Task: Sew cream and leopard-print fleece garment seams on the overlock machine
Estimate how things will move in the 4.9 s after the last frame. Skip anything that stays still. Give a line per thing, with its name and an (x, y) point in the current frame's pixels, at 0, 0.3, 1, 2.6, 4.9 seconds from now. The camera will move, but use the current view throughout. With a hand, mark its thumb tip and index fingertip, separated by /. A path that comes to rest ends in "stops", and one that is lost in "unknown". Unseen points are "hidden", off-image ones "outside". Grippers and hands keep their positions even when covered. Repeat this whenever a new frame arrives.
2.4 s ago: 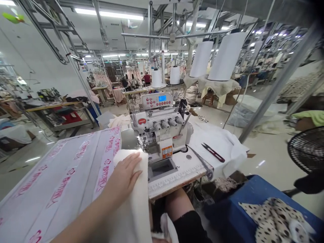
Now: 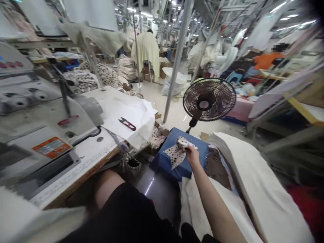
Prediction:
leopard-print fleece piece with white-trimmed ears: (178, 152) (135, 210) outside hidden hidden
right hand: (189, 143)/(186, 144) (149, 196)/(162, 189) (103, 190)/(124, 179) (104, 222)/(110, 209) unknown

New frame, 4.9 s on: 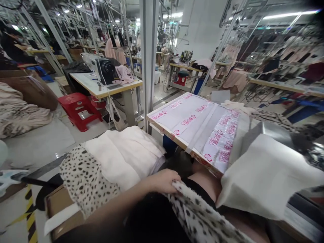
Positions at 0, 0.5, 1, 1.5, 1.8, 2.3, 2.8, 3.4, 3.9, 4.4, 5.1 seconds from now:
leopard-print fleece piece with white-trimmed ears: (202, 219) (200, 211) (208, 184) (245, 182) (268, 186) (273, 185) (279, 184) (289, 195) (284, 191) (297, 188) (286, 176)
cream fleece piece: (266, 177) (266, 177) (266, 177) (266, 177) (266, 177) (266, 177) (266, 177) (266, 177) (266, 177) (300, 204) (291, 229)
left hand: (180, 197)/(179, 190) (176, 171)/(174, 170) (197, 121)/(195, 121) (323, 159)/(307, 159) outside outside/(303, 159) outside/(302, 160) outside outside outside/(318, 159) (307, 139)/(308, 142)

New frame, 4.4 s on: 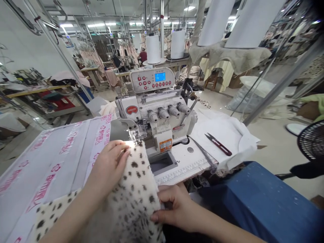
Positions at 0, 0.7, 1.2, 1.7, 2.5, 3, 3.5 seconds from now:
leopard-print fleece piece with white-trimmed ears: (127, 206) (121, 196) (119, 192) (101, 180) (102, 165) (100, 227) outside
cream fleece piece: (154, 186) (159, 225) (159, 198) (140, 176) (143, 178) (140, 233) (145, 219)
left hand: (130, 152)/(132, 149) (124, 133)/(127, 136) unknown
right hand: (150, 223)/(167, 217) (151, 185)/(155, 193) (142, 163)/(149, 170) (130, 221)/(128, 211) (148, 239)/(142, 232) outside outside

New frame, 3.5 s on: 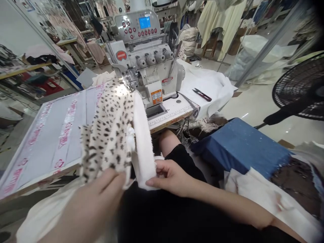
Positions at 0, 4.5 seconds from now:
leopard-print fleece piece with white-trimmed ears: (109, 135) (128, 94)
cream fleece piece: (144, 148) (144, 121)
left hand: (110, 189)/(118, 183) (127, 104)/(129, 100)
right hand: (148, 185)/(150, 180) (144, 114)/(141, 116)

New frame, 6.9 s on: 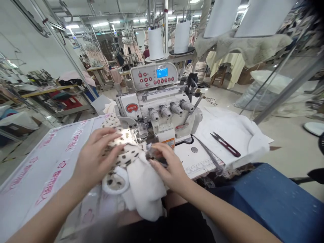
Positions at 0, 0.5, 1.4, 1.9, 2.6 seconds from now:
leopard-print fleece piece with white-trimmed ears: (120, 157) (119, 142) (117, 145) (120, 158) (115, 152)
cream fleece piece: (146, 189) (133, 182) (142, 203) (147, 201) (145, 190)
left hand: (122, 145)/(122, 137) (110, 165)/(115, 158) (132, 166)/(138, 166) (116, 192)/(106, 180) (112, 183)/(114, 177)
right hand: (151, 161)/(149, 147) (126, 197)/(123, 191) (137, 181)/(139, 189) (144, 182)/(141, 186) (138, 194)/(136, 190)

